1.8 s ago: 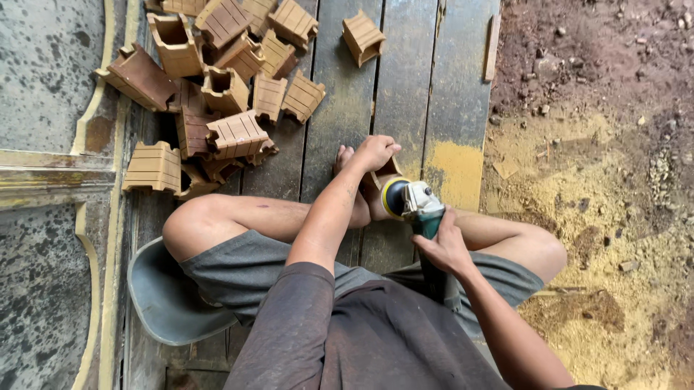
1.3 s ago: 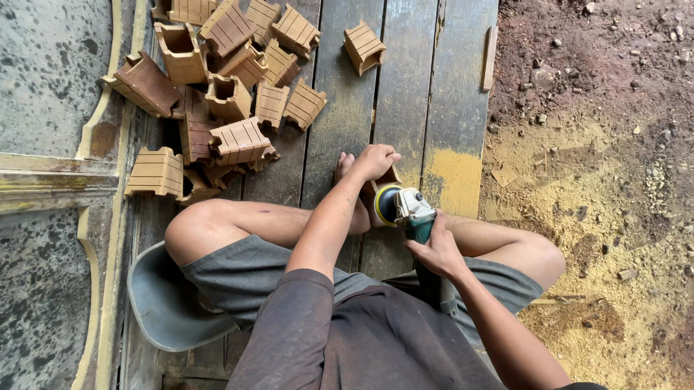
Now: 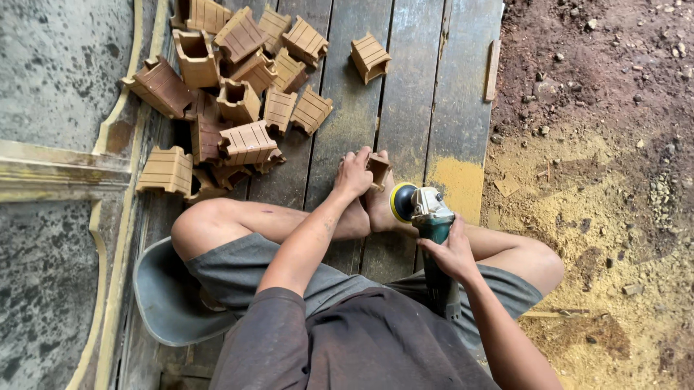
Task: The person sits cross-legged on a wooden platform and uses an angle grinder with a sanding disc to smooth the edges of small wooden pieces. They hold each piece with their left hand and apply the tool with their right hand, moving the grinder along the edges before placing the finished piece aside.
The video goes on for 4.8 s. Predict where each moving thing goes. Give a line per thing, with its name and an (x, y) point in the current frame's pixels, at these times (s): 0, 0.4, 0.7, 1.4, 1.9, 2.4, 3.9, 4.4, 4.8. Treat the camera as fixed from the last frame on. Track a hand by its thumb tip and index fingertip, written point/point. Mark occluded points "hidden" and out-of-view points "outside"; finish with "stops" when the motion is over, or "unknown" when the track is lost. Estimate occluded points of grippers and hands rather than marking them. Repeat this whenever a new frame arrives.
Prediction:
small hollow grooved wooden box: (376, 171) (372, 173) (373, 178) stops
left hand: (365, 172)/(370, 152) (367, 171)/(360, 160) (388, 166)/(388, 165) stops
right hand: (418, 238)/(449, 211) (421, 236)/(452, 212) (420, 237)/(452, 212) (411, 236)/(438, 209) (409, 235)/(435, 212) (417, 234)/(446, 213) (410, 234)/(438, 209) (418, 235)/(447, 213) (423, 245)/(451, 215)

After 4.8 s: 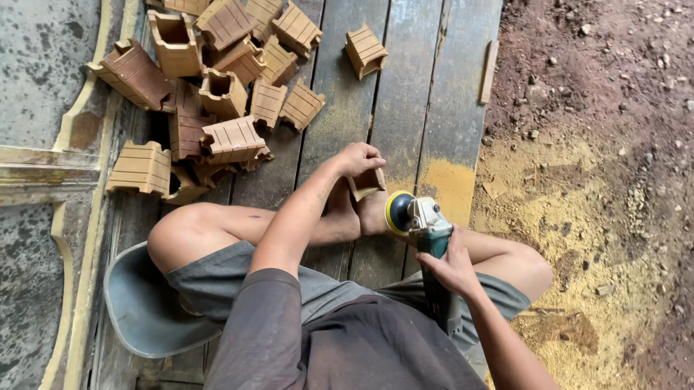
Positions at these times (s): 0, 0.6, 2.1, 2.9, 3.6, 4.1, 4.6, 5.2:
green angle grinder with yellow sanding disc: (433, 237) (414, 231) (413, 230) (442, 239) (434, 237) (424, 234) (428, 234) (421, 216)
left hand: (386, 163)/(381, 166) (392, 155)/(389, 160) (394, 159)/(390, 161) (366, 192)/(375, 152) (368, 200)/(371, 171) (370, 207)/(374, 172) stops
right hand: (417, 252)/(446, 221) (401, 249)/(430, 216) (399, 247)/(427, 218) (423, 251)/(460, 222) (416, 251)/(448, 219) (409, 250)/(437, 221) (414, 250)/(442, 220) (408, 232)/(434, 207)

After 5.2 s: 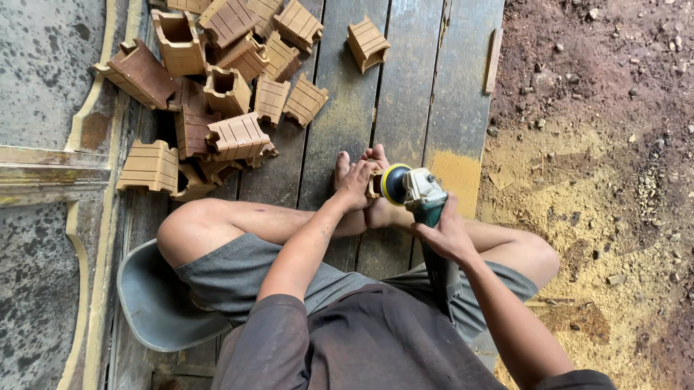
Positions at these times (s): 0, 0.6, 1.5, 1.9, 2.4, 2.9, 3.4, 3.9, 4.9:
green angle grinder with yellow sanding disc: (427, 208) (441, 206) (468, 220) (467, 224) (468, 227) (455, 224) (430, 218) (434, 219) (428, 204)
small hollow grooved wooden box: (377, 183) (384, 184) (380, 157) (393, 183) (381, 165) (377, 175) (380, 175) (380, 175) (377, 179)
left hand: (375, 200)/(379, 168) (376, 201)/(381, 169) (381, 168)/(370, 147) (385, 204)/(385, 156) (381, 187)/(368, 154) (376, 194)/(373, 164) stops
right hand: (414, 225)/(440, 198) (427, 219)/(457, 194) (446, 230)/(485, 207) (447, 233)/(486, 207) (448, 235)/(486, 211) (438, 234)/(474, 206) (414, 233)/(442, 204) (421, 231)/(448, 207) (416, 219)/(441, 193)

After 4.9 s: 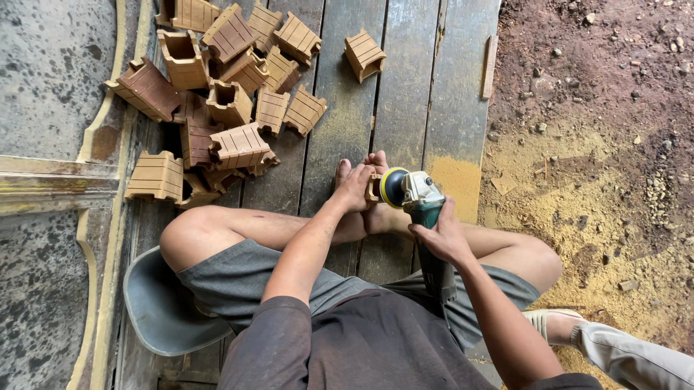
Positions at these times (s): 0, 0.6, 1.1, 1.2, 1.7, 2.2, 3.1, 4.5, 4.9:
green angle grinder with yellow sanding disc: (425, 210) (440, 210) (441, 212) (448, 216) (458, 226) (461, 226) (459, 228) (433, 228) (425, 226)
small hollow grooved wooden box: (376, 187) (379, 188) (380, 189) (382, 187) (377, 128) (393, 76) stops
small hollow grooved wooden box: (304, 112) (304, 112) (304, 112) (304, 112) (304, 112) (304, 103) (373, 172) (377, 190) (377, 189)
left hand: (372, 204)/(375, 174) (373, 202)/(376, 174) (373, 205)/(375, 175) (375, 204)/(376, 173) (387, 136)/(363, 115) (315, 132)/(320, 95) (362, 184)/(369, 168) (393, 172)/(392, 174) (394, 167)/(392, 171)
right hand: (413, 226)/(437, 200) (425, 221)/(455, 199) (425, 224)/(457, 202) (428, 228)/(461, 207) (437, 233)/(471, 213) (443, 235)/(475, 214) (439, 236)/(471, 214) (421, 244)/(446, 215) (414, 243)/(437, 215)

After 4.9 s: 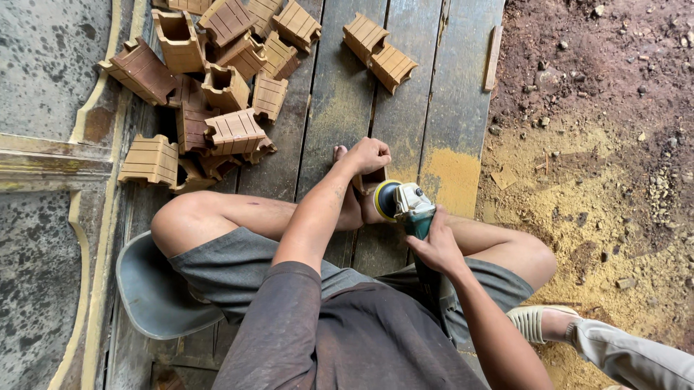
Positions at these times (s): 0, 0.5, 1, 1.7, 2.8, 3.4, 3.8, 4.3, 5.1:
green angle grinder with yellow sanding disc: (419, 220) (419, 219) (420, 221) (424, 219) (424, 220) (423, 221) (430, 229) (409, 222) (408, 222)
right hand: (407, 236)/(432, 209) (409, 234)/(434, 209) (409, 236)/(434, 210) (413, 237)/(439, 211) (410, 236)/(438, 211) (410, 235)/(437, 213) (416, 242)/(445, 218) (396, 239)/(423, 210) (395, 239)/(422, 211)

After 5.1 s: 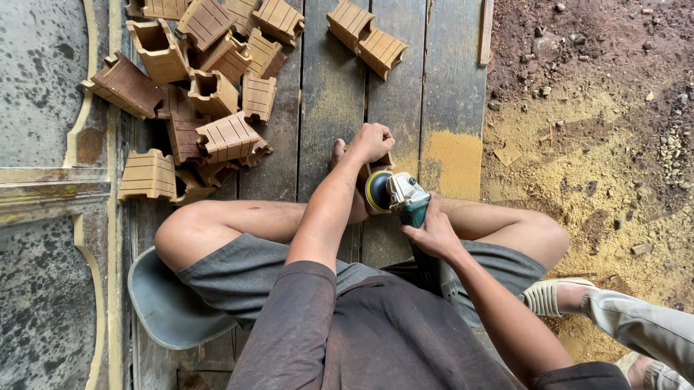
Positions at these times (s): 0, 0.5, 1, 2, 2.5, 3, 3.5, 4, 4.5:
green angle grinder with yellow sanding disc: (412, 209) (411, 212) (409, 212) (416, 210) (414, 209) (431, 212) (440, 209) (441, 205) (433, 206)
left hand: (392, 141)/(392, 146) (392, 143)/(392, 147) (393, 143)/(392, 148) (391, 141)/(389, 145) (390, 143)/(390, 147) (374, 149)/(384, 149) (370, 149)/(381, 135) (365, 147)/(382, 136) (390, 147)/(387, 152)
right hand: (401, 228)/(425, 197) (400, 231)/(425, 200) (397, 230)/(422, 201) (405, 227)/(432, 200) (401, 229)/(426, 197) (416, 228)/(446, 202) (425, 224)/(456, 196) (425, 222)/(456, 194) (419, 222)/(448, 193)

